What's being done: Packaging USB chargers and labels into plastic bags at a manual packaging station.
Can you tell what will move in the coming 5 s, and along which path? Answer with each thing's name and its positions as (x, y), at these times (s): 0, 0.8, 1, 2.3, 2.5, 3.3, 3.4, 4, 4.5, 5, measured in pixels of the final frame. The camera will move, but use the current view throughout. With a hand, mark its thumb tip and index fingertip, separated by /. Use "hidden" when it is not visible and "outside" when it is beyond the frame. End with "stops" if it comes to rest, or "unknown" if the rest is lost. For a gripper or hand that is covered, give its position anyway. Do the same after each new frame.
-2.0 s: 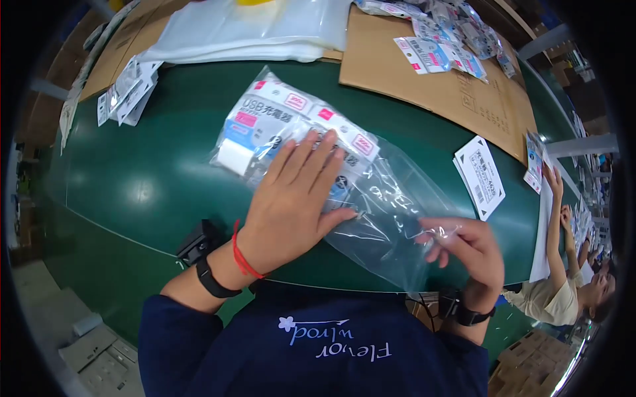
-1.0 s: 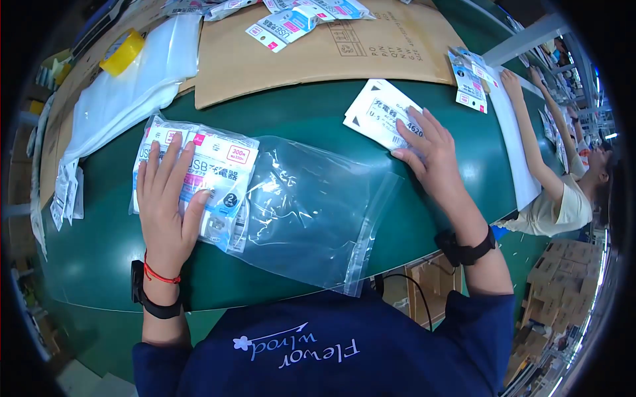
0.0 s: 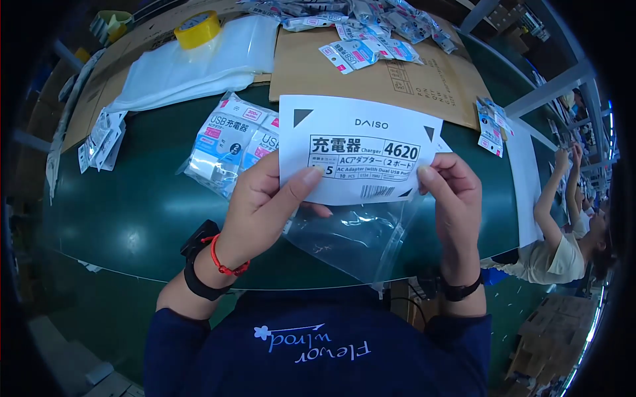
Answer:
clear plastic bag of USB chargers: (270, 167) (307, 189) (292, 182) (274, 180) (273, 179) (273, 180) (273, 177) (298, 185) (314, 190) (327, 193)
white Daiso paper label: (358, 152) (431, 239) (379, 228) (274, 144) (272, 145) (270, 149) (265, 146) (241, 140) (248, 145) (260, 143)
left hand: (311, 170)/(328, 145) (191, 136)/(202, 116) (176, 130)/(178, 112) (197, 131)/(218, 124) (196, 133)/(215, 125) (201, 136)/(220, 125) (201, 136)/(213, 123) (295, 212)/(291, 158) (361, 282)/(365, 275) (364, 277)/(365, 275)
right hand: (424, 175)/(422, 159) (462, 251)/(465, 252) (417, 239)/(423, 240) (317, 167)/(316, 163) (317, 169)/(316, 165) (315, 172)/(317, 173) (311, 169)/(313, 170) (391, 221)/(392, 192) (387, 274)/(389, 268) (384, 277)/(389, 270)

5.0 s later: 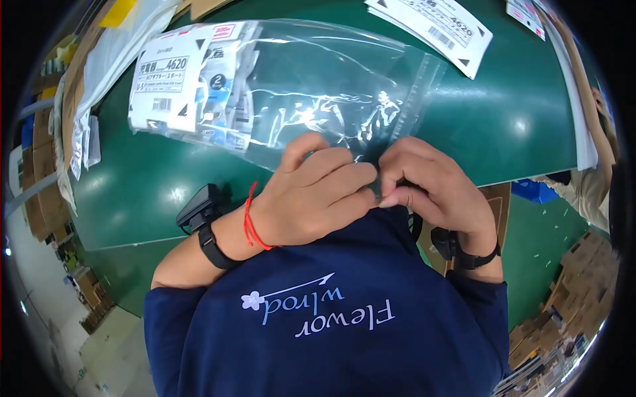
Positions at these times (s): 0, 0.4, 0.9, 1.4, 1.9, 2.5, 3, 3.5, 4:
clear plastic bag of USB chargers: (278, 94) (286, 96) (279, 94) (251, 104) (229, 117) (217, 113) (177, 92) (184, 80) (197, 84)
white Daiso paper label: (169, 77) (171, 78) (170, 79) (170, 88) (183, 87) (191, 91) (165, 85) (179, 75) (188, 73)
left hand: (357, 199)/(354, 197) (336, 204)/(333, 199) (327, 206)/(330, 194) (256, 170)/(256, 162) (217, 196)/(210, 188) (228, 188)/(237, 171) (139, 119)/(154, 108) (112, 88)/(131, 71) (132, 80)/(137, 70)
right hand: (385, 197)/(392, 186) (575, 177)/(573, 166) (484, 187)/(489, 185) (481, 14)/outside (336, 86)/(306, 52) (301, 130)/(263, 135) outside/(204, 23) outside (216, 9)/(229, 6)

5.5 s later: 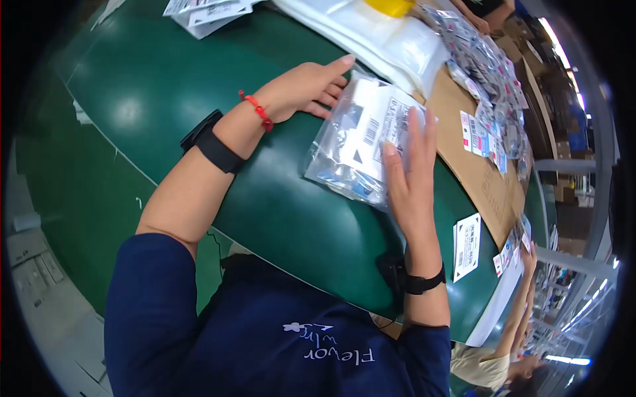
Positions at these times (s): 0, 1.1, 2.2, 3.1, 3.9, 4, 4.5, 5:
clear plastic bag of USB chargers: (368, 141) (445, 2) outside stops
clear self-seal plastic bag: hidden hidden (355, 22) (372, 119) (362, 160) (366, 160) stops
left hand: (354, 64)/(349, 87) outside (398, 39)/(396, 29) (406, 138)/(417, 122) (379, 121)/(407, 86) (392, 153)/(423, 120) (397, 209)/(423, 182) (397, 217)/(418, 190)
right hand: (401, 146)/(416, 114) (425, 170)/(412, 151) (425, 174)/(412, 155) (456, 169)/(443, 152) (455, 193)/(481, 172) (479, 175)/(501, 159) (478, 151)/(494, 139) (510, 204)/(524, 201)

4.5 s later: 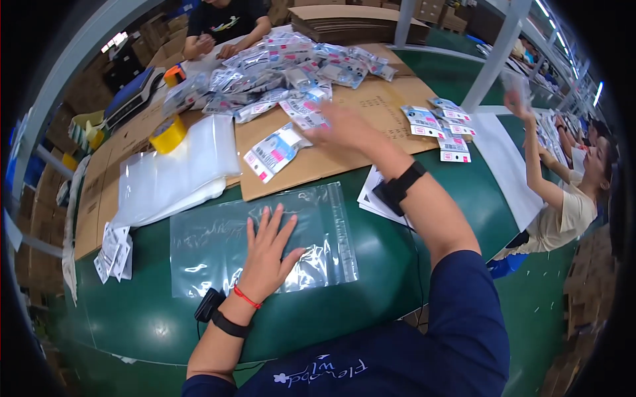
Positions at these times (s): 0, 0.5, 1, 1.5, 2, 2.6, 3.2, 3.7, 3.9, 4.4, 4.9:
clear self-seal plastic bag: (260, 243) (264, 243) (261, 244) (260, 244) (247, 250) stops
stack of USB charger packs: (271, 155) (271, 155) (271, 155) (271, 155) (248, 167) (256, 194) (264, 201) (282, 202) (279, 198) (282, 192) (270, 228)
USB charger pack: (323, 113) (323, 113) (323, 113) (323, 113) (323, 113) (286, 154) (239, 212) hidden hidden hidden hidden
USB charger pack: hidden hidden hidden hidden hidden hidden (287, 154) (266, 188) (267, 188) hidden hidden
loose bunch of USB charger packs: (441, 127) (453, 125) (414, 123) (357, 134) (332, 149) stops
left hand: (304, 253)/(295, 219) (310, 258)/(302, 225) (312, 257)/(304, 227) (316, 252)/(308, 223) (267, 220)/(252, 198) (246, 214)/(254, 202) (245, 212)/(255, 201) (255, 215)/(274, 203) (264, 220)/(270, 204) (248, 219)/(259, 201) (244, 217)/(243, 201)
right hand: (319, 129)/(321, 102) (404, 106)/(409, 87) (407, 110)/(422, 105) (324, 121)/(311, 100) (254, 173)/(257, 167) (318, 133)/(311, 122) (311, 167)/(292, 154) (286, 226)/(266, 198) (285, 226)/(267, 199) (289, 212)/(276, 193) (302, 184)/(263, 179)

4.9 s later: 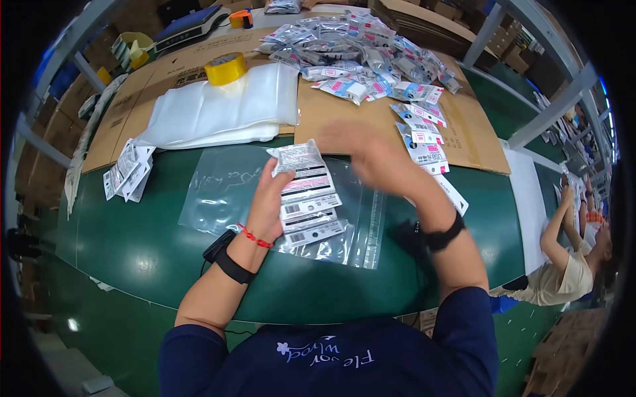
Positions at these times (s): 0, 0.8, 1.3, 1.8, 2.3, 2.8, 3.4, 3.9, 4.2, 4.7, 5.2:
clear self-seal plastic bag: (281, 205) (281, 205) (281, 205) (281, 205) (288, 206) (284, 222) (276, 226) (279, 201) (269, 209) (242, 223) (238, 222)
stack of USB charger packs: (305, 192) (319, 187) (316, 191) (424, 166) (400, 220) (390, 222) (377, 248) (376, 232) (362, 243) (362, 231) (360, 228)
USB charger pack: (343, 89) (361, 127) (314, 203) (428, 165) (403, 224) (393, 226) (377, 251) (376, 238) (365, 250) (358, 235) (356, 233)
left hand: (290, 170)/(290, 156) (288, 158)/(304, 146) (306, 167)/(300, 140) (356, 200)/(346, 187) (344, 201)/(337, 201) (348, 217)/(347, 212) (358, 231)/(359, 225) (359, 234)/(359, 230) (367, 241)/(369, 239) (312, 224)/(297, 208) (298, 223)/(289, 217)
right hand: (360, 157)/(325, 139) (360, 161)/(352, 127) (334, 241)/(319, 202) (439, 159)/(429, 148) (408, 208)/(400, 195) (391, 214)/(382, 200) (370, 236)/(357, 221) (360, 227)/(349, 210) (358, 236)/(345, 217) (352, 221)/(343, 205) (350, 221)/(341, 205)

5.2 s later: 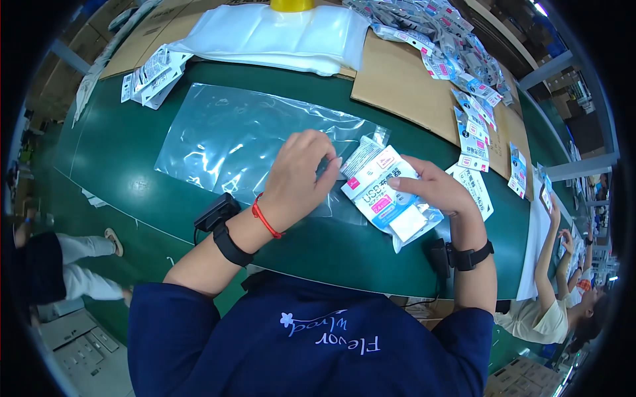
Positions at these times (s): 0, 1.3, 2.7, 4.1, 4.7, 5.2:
clear self-seal plastic bag: (268, 149) (263, 173) (276, 159) (294, 151) (323, 156) (331, 174)
stack of USB charger packs: (391, 194) (376, 207) (368, 212) (378, 183) (341, 169) (291, 130)
USB charger pack: (392, 196) (382, 211) (372, 215) (380, 183) (341, 171) (291, 128)
left hand: (337, 167)/(330, 158) (375, 215)/(382, 200) (359, 204)/(359, 197) (388, 250)/(391, 242) (407, 284)/(412, 274) (410, 304)/(435, 291)
right hand: (391, 181)/(382, 164) (373, 196)/(360, 168) (363, 208)/(352, 182) (381, 161)/(369, 151) (368, 177)/(366, 155) (317, 147)/(337, 114)

